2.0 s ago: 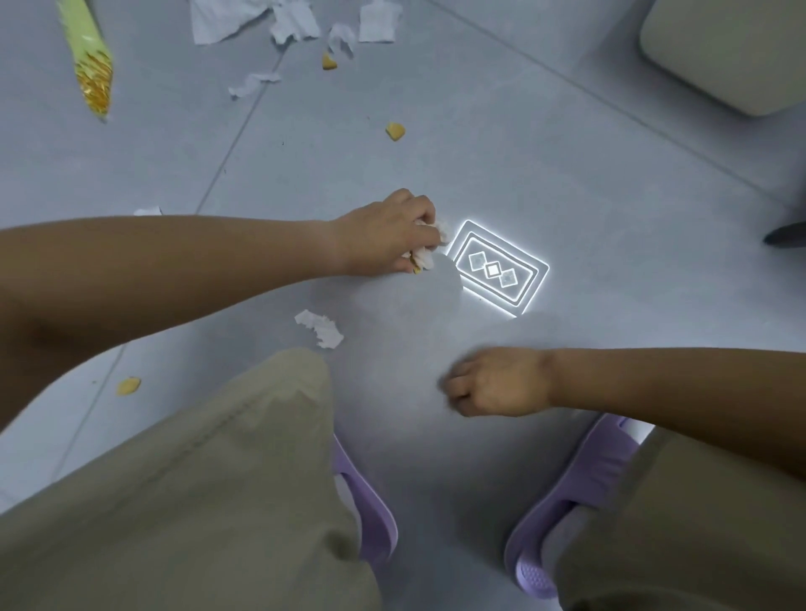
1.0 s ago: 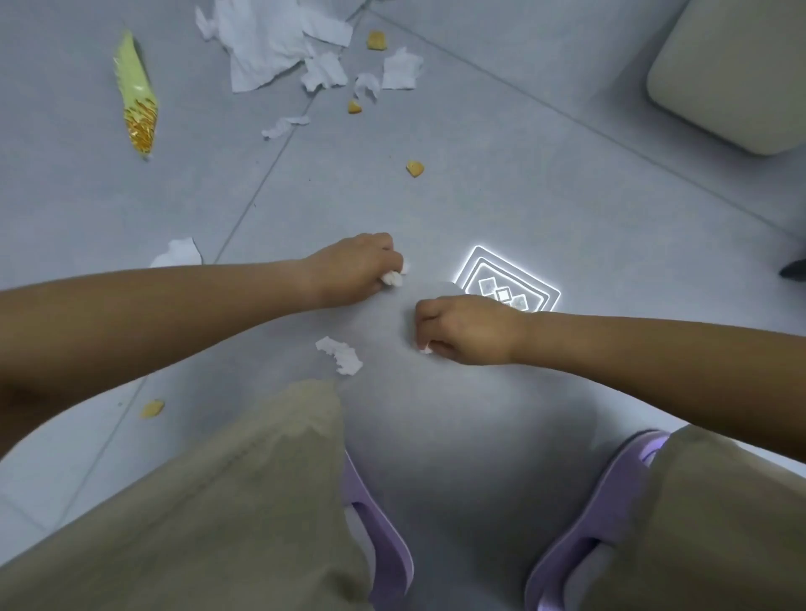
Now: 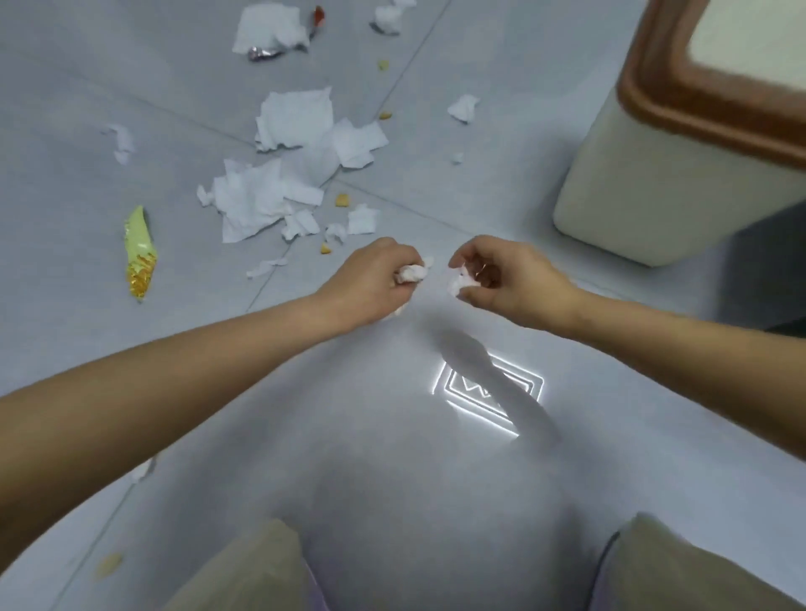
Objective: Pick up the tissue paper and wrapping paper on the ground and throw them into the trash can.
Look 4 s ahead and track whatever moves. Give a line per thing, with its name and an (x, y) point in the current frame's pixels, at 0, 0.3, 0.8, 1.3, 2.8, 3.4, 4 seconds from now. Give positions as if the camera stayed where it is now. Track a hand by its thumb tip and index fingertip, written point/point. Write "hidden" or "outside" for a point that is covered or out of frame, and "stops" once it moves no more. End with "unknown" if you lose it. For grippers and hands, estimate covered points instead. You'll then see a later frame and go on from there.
crumpled tissue wad with crumbs: (412, 272) (667, 0) outside hidden hidden hidden hidden
ragged white tissue scrap: (462, 282) (721, 63) outside hidden hidden hidden hidden
cream trash can swing lid: (756, 44) (756, 44) outside outside hidden hidden hidden
medium white tissue piece: (142, 470) hidden hidden hidden (29, 431) (63, 528) (120, 430)
left hand: (413, 277)/(414, 275) (663, 16)/(668, 12) outside (798, 83)/(805, 24) (96, 446)/(102, 435) (125, 547)/(118, 530) (173, 441)/(172, 437)
right hand: (460, 293)/(453, 272) (716, 74)/(716, 46) outside outside (371, 300)/(377, 286) (380, 306)/(380, 297) (380, 303)/(378, 301)

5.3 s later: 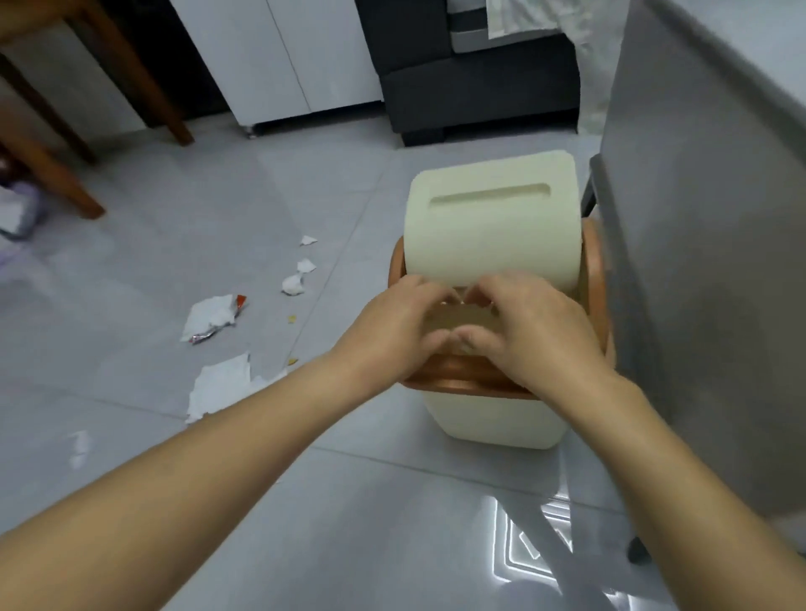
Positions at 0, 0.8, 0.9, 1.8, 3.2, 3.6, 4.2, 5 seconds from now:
cream trash can swing lid: (494, 224) hidden hidden hidden (486, 239) (480, 235) (490, 202) (477, 281)
large crumpled white tissue: (182, 469) (182, 469) (182, 470) (201, 474) (398, 368) (493, 325) (502, 303) hidden
small square tissue scrap: (273, 469) (273, 469) (270, 473) (239, 508) (499, 328) hidden hidden hidden
left hand: (462, 329)/(461, 294) (158, 490)/(160, 450) (168, 488)/(174, 441) (211, 486)/(220, 471) (366, 363)/(363, 363) (452, 312)/(462, 309) (499, 326)/(500, 300) (442, 306)/(441, 239)
right hand: (453, 321)/(468, 291) (235, 488)/(240, 451) (223, 486)/(237, 444) (234, 509)/(236, 508) (484, 328)/(486, 323) (499, 306)/(498, 298) (490, 318)/(498, 303) (449, 304)/(475, 261)

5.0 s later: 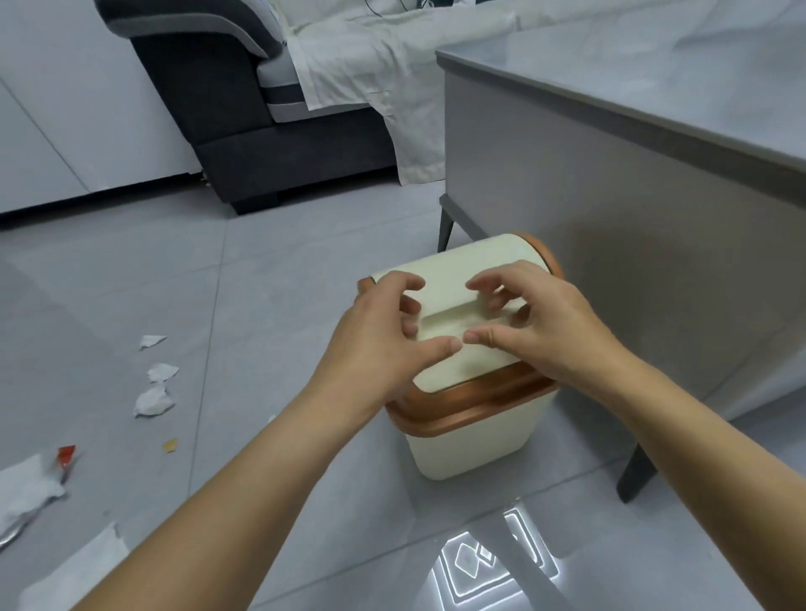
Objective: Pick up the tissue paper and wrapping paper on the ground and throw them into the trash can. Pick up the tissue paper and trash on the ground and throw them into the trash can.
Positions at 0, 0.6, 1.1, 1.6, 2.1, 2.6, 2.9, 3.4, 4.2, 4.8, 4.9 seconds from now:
cream trash can swing lid: (456, 302) (456, 302) (456, 302) (456, 302) (456, 302) (456, 302) (456, 302) (456, 283) (443, 243) (474, 302) (474, 302)
yellow cracker piece: outside outside outside outside (183, 609) (167, 583) (226, 462) (486, 314) hidden hidden hidden
yellow-green snack wrapper: outside outside outside outside outside outside (217, 518) (448, 325) (465, 350) hidden hidden
thin tissue strip: outside outside outside outside outside (198, 579) (271, 463) (494, 334) hidden hidden hidden
left hand: (463, 336)/(427, 274) outside outside outside outside outside (190, 500)/(201, 472) (463, 312)/(468, 269) (475, 334)/(470, 295) (314, 427)/(294, 383) (234, 493)/(217, 450)
right hand: (462, 332)/(465, 286) outside outside outside outside (176, 581)/(169, 586) (226, 472)/(231, 459) (484, 321)/(487, 310) (479, 328)/(483, 325) (383, 365)/(392, 344) (301, 428)/(307, 390)

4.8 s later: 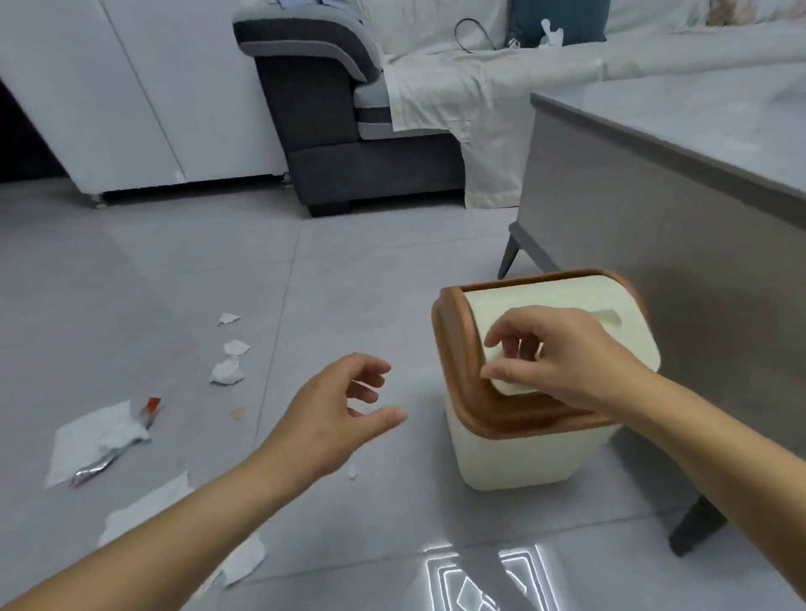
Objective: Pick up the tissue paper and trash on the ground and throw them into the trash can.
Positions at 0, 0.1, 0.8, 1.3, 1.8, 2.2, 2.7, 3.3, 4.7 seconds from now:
cross-shaped folded tissue: (239, 557) (239, 557) (221, 546) (267, 541) (349, 463) (330, 493) (400, 448) (367, 473) (390, 373)
small torn tissue scrap: outside outside outside outside outside outside outside outside (318, 401)
left hand: (407, 411)/(394, 371) (324, 458)/(314, 418) outside/(126, 593) (184, 580)/(178, 562) (221, 554)/(215, 534) (233, 545)/(227, 522) (185, 567)/(178, 545) outside (351, 397)/(340, 401)
right hand: (481, 367)/(488, 350) (414, 406)/(417, 377) (222, 566)/(192, 548) (276, 543)/(266, 541) (351, 474)/(348, 469) (339, 494)/(327, 481) (401, 460)/(399, 447) (375, 476)/(363, 466) (395, 386)/(378, 368)

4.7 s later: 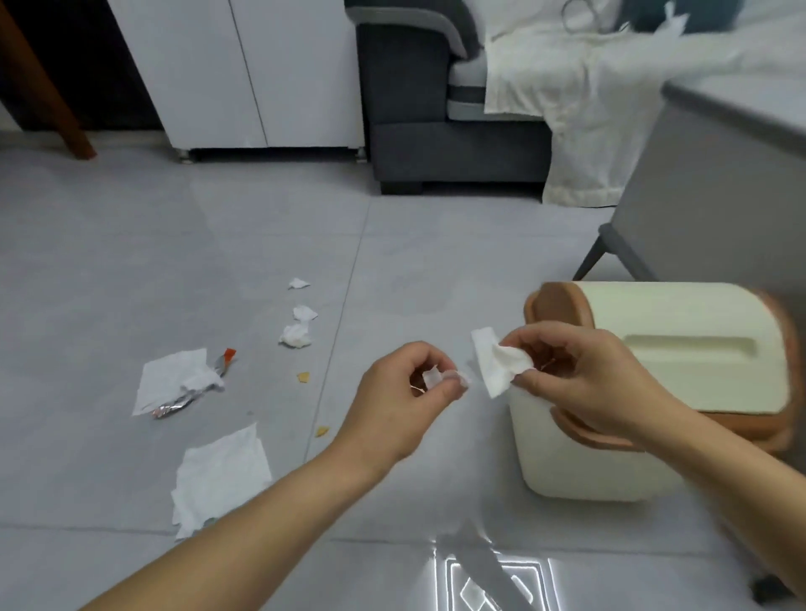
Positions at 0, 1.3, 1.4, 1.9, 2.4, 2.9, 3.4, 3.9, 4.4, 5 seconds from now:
cream trash can swing lid: (680, 343) (661, 313) (660, 325) (665, 333) stops
layered square white tissue: (222, 476) (222, 476) (222, 476) (222, 476) (222, 476) (220, 473) (223, 503) (243, 496) (252, 496) (263, 478)
narrow orange cracker piece: (321, 431) (321, 431) (321, 431) (321, 431) (321, 431) (321, 431) (321, 431) (327, 432) (392, 412) (311, 452)
triangular tissue scrap: (395, 395) (395, 395) (395, 395) (395, 395) (395, 395) (395, 395) (395, 395) (395, 395) (394, 394) (307, 446)
left hand: (464, 378)/(455, 381) (667, 364)/(655, 337) (658, 360)/(652, 347) (357, 414)/(345, 396) (42, 573)/(12, 558) outside (229, 511)/(225, 484) (253, 505)/(236, 475) (248, 499)/(248, 482) (234, 483)/(242, 485)
right hand: (510, 375)/(499, 354) (659, 359)/(653, 342) (651, 351)/(646, 334) (456, 380)/(454, 369) (183, 506)/(176, 475) (223, 494)/(219, 460) (237, 506)/(232, 496) (330, 431)/(328, 433) (392, 413)/(398, 412) (315, 452)/(319, 453)

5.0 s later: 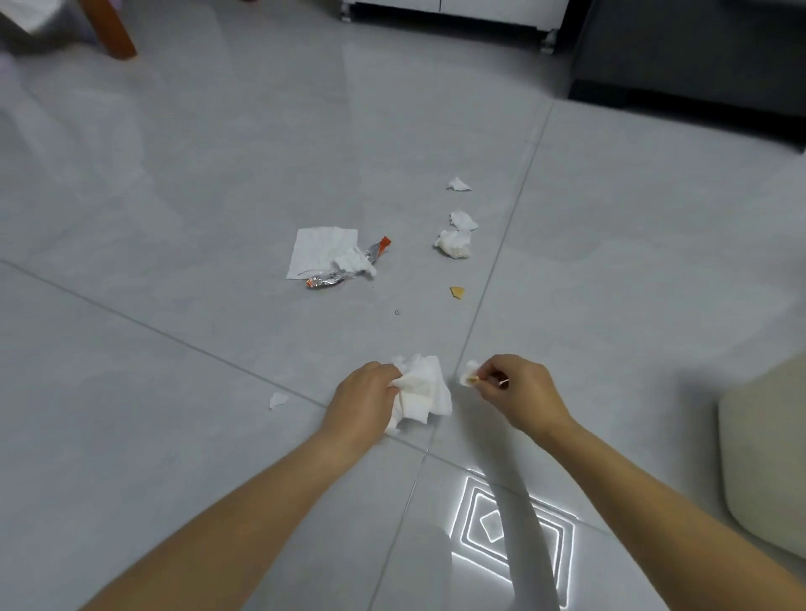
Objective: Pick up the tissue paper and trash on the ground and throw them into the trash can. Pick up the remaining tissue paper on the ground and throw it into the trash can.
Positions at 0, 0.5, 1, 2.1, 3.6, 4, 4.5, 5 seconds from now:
layered square white tissue: (418, 388) (732, 353) outside hidden hidden hidden hidden hidden
narrow orange cracker piece: (472, 379) outside hidden hidden hidden hidden hidden hidden
triangular tissue scrap: (470, 372) outside hidden hidden hidden hidden hidden hidden
left hand: (389, 382)/(393, 387) (704, 330)/(715, 332) outside outside outside (348, 276)/(349, 249) (278, 420)/(284, 412) (343, 262)/(346, 264)
right hand: (477, 381)/(481, 384) outside outside outside outside (508, 296)/(499, 275) (329, 458)/(323, 436) (394, 320)/(384, 317)

